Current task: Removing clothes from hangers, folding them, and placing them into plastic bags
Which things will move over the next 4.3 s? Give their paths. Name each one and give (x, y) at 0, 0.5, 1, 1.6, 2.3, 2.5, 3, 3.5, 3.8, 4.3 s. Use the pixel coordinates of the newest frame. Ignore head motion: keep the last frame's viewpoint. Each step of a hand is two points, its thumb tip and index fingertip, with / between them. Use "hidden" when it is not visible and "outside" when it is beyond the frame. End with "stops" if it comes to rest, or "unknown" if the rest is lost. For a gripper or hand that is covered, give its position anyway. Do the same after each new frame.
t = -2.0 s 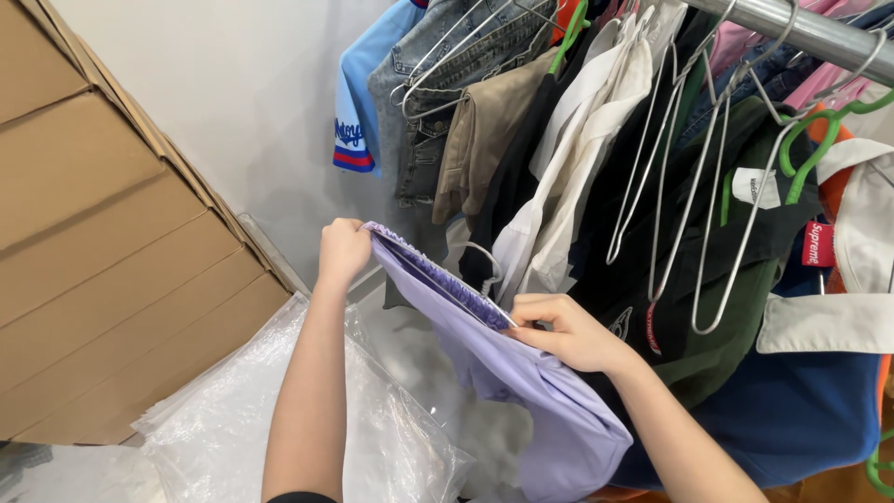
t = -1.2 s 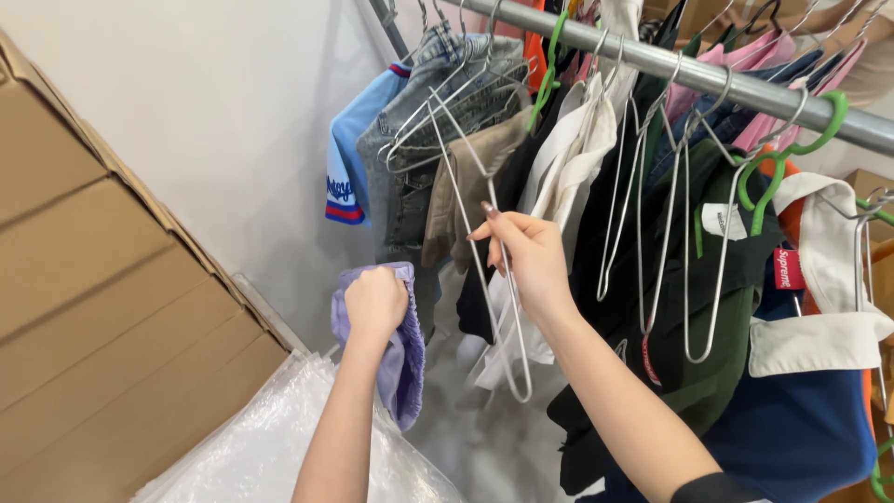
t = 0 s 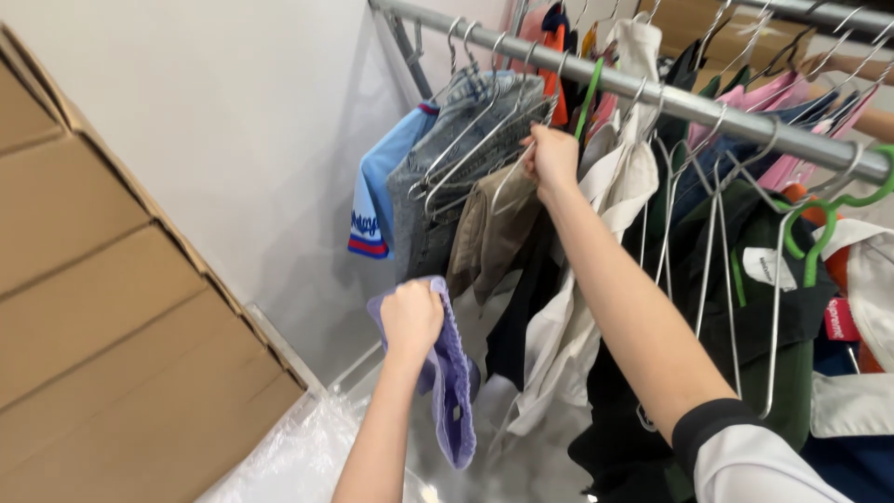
lavender shorts: (447, 370) (449, 366) (435, 366) (483, 472) outside outside hidden hidden hidden hidden
silver wire hanger: (528, 161) (521, 179) (521, 179) (521, 179) hidden hidden hidden hidden hidden hidden
left hand: (431, 289)/(431, 298) (416, 278)/(411, 287) (397, 291)/(392, 298) (338, 428)/(345, 452) outside outside unknown
right hand: (532, 128)/(522, 142) (541, 206)/(544, 201) (493, 407)/(496, 394) (555, 413)/(557, 405) outside outside unknown

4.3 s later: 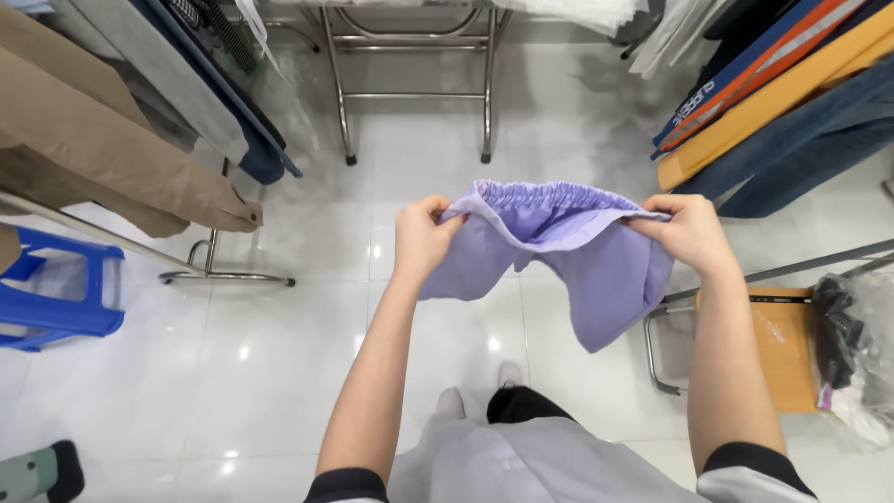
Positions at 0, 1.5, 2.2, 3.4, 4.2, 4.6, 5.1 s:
lavender shorts: (545, 249) (358, 212) (329, 33) outside outside outside outside
left hand: (464, 222)/(459, 215) (270, 190)/(265, 183) (258, 4)/outside outside outside outside outside
right hand: (625, 227)/(633, 222) (435, 186)/(436, 181) (392, 11)/(395, 8) outside outside outside outside

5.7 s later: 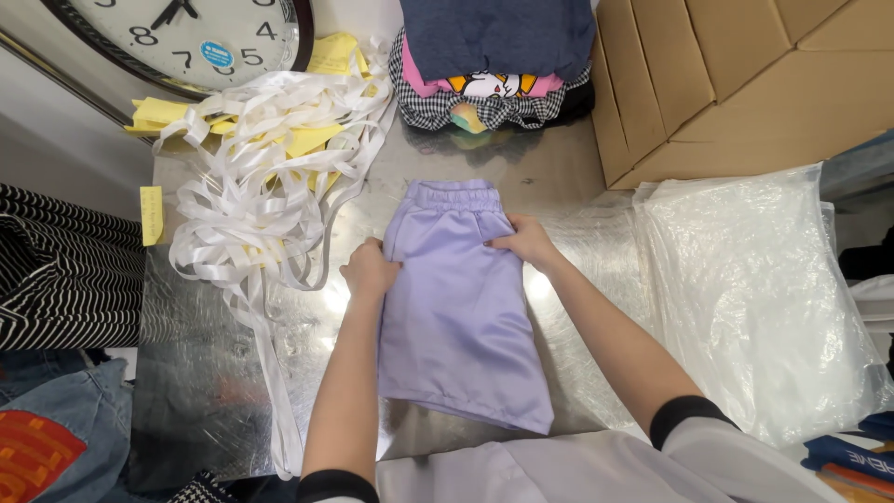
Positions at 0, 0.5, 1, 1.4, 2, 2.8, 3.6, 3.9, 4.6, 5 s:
lavender shorts: (458, 300) (465, 300) (472, 310) (476, 301) (475, 287) (489, 268) (513, 161) (516, 158) (517, 170) (517, 170)
left hand: (401, 265)/(380, 249) (394, 302)/(395, 303) (442, 312)/(408, 271) (462, 322)/(427, 277) (426, 272)/(378, 261) (436, 266)/(415, 261) (526, 234)/(497, 179) (529, 229)/(501, 173) (549, 321)/(536, 280) (540, 340)/(532, 306)
right hand: (483, 244)/(491, 223) (526, 295)/(528, 294) (533, 294)/(555, 278) (524, 289)/(535, 273) (522, 274)/(531, 254) (550, 257)/(566, 249) (525, 185)/(553, 156) (531, 180)/(555, 151) (681, 327)/(714, 315) (696, 337)/(707, 329)

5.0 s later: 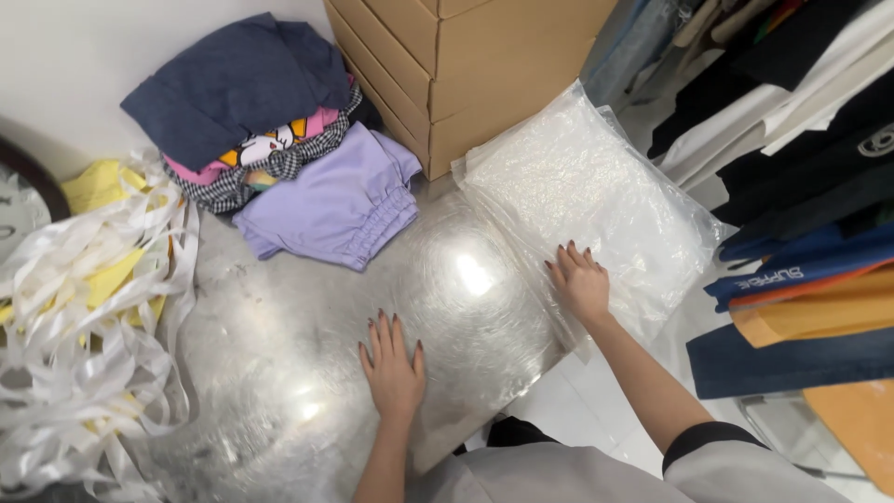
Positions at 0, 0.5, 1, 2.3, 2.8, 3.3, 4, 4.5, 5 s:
clear plastic bag: (587, 210) (594, 212) (593, 229) (488, 356) (461, 385) (405, 397) (315, 445) (298, 444) (301, 421)
left hand: (419, 344)/(396, 319) (438, 369)/(413, 351) (445, 378)/(418, 361) (355, 402)/(356, 402) (311, 424)/(318, 422) (180, 331)/(180, 333) (295, 406)/(224, 411) (261, 471)/(196, 488) outside
right hand: (551, 264)/(559, 252) (562, 272)/(558, 255) (589, 274)/(574, 266) (560, 302)/(574, 279) (535, 329)/(539, 336) (490, 362)/(493, 360) (414, 399)/(435, 387) (329, 296)/(327, 276) (387, 298)/(394, 308)

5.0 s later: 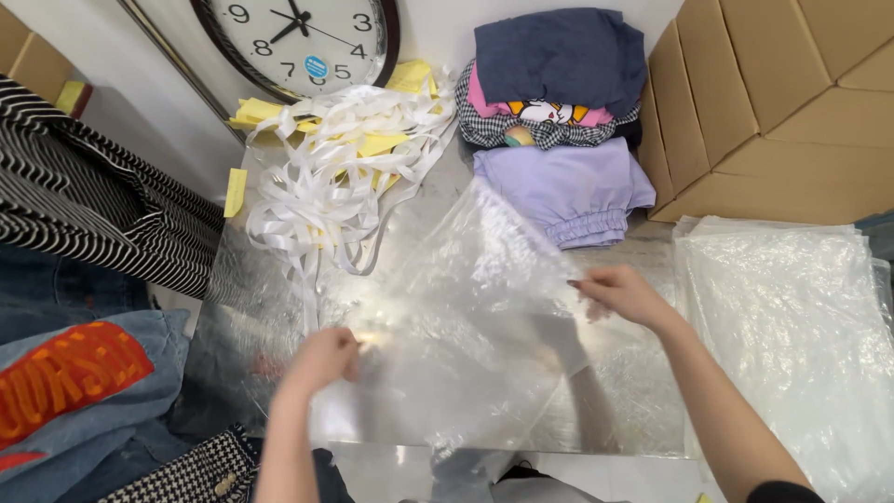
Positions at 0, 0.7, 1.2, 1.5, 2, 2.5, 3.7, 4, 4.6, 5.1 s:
lavender shorts: (570, 189) (570, 189) (570, 189) (570, 189) (570, 189) (557, 185) (573, 287) (545, 306) (500, 288) (489, 286)
clear plastic bag: (447, 328) (352, 315) (350, 324) (357, 326) (371, 317) (363, 298) (352, 313) stops
left hand: (357, 348)/(359, 358) (483, 287)/(464, 297) (477, 294)/(466, 303) (479, 298)/(470, 301) (468, 292)/(466, 300) (455, 284)/(456, 297) (463, 292)/(463, 303) (462, 295)/(462, 304) (471, 296)/(471, 303) (466, 263)/(450, 259)
right hand: (582, 286)/(581, 298) (490, 315)/(486, 287) (481, 330)/(477, 301) (489, 330)/(479, 305) (508, 325)/(494, 316) (535, 206)/(552, 173) (575, 264)/(576, 255) (532, 279)/(523, 269) (453, 260)/(440, 247) (526, 239)/(546, 226)

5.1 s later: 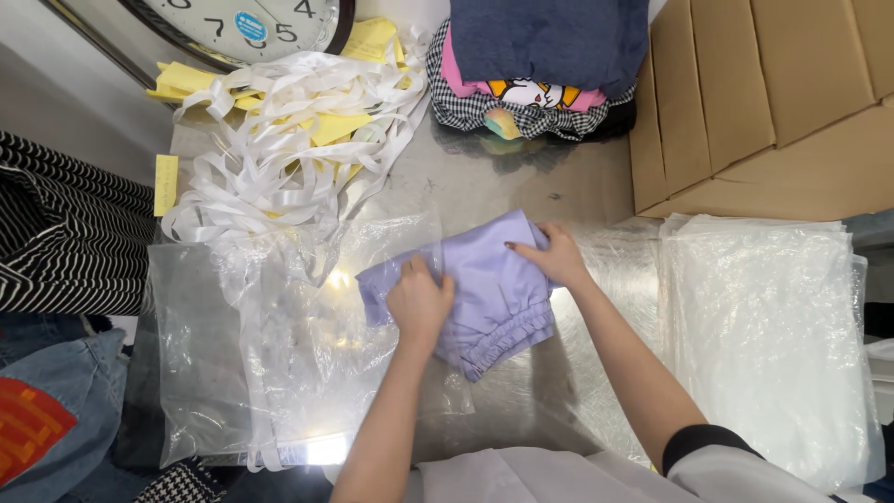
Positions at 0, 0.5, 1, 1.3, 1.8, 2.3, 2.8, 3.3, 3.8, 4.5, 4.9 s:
lavender shorts: (468, 291) (416, 324) (397, 323) (398, 324) (389, 299) (395, 293) (384, 295) (322, 328) (308, 330) (356, 304) (417, 281)
clear plastic bag: (307, 342) (307, 321) (308, 320) (310, 326) (339, 287) (321, 313) (320, 317) (301, 351) (288, 364) (344, 296) (439, 293)
left hand: (443, 277)/(425, 274) (454, 253)/(448, 249) (455, 261)/(452, 264) (467, 271)/(462, 271) (507, 272)/(501, 270) (429, 384)/(419, 410) (453, 386)/(462, 395) (457, 393)/(465, 402) (422, 370)/(403, 391) (508, 275)/(507, 284) (582, 325)/(579, 336)
right hand: (509, 247)/(531, 229) (460, 263)/(457, 253) (464, 279)/(459, 246) (483, 313)/(488, 304) (474, 305)/(480, 274) (459, 322)/(474, 308) (438, 321)/(444, 317) (374, 332)/(378, 328) (405, 328)/(397, 309) (473, 326)/(481, 302) (471, 323)/(488, 306)

